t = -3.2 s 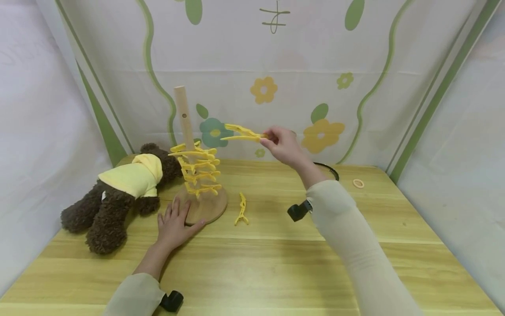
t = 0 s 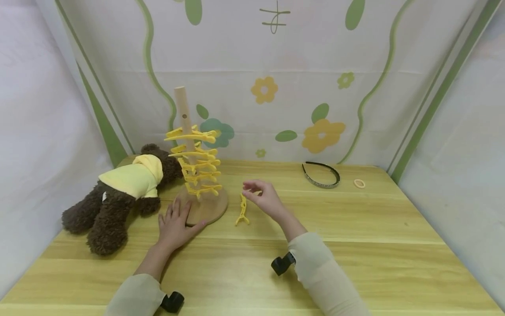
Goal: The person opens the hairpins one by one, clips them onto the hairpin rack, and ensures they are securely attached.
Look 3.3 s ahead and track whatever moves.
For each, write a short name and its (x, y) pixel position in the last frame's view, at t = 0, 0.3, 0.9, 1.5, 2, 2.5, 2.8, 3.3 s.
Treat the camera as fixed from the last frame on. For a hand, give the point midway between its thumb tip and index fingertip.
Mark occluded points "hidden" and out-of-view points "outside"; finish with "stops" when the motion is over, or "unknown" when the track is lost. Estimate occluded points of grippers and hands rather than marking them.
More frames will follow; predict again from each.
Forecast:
yellow hair clip: (243, 210) (243, 210) (243, 208) (248, 207) (251, 204) (260, 181) (265, 147) (242, 112)
right hand: (241, 189) (243, 207) (248, 218) (253, 219) (262, 207) (274, 182) (279, 150) (259, 117)

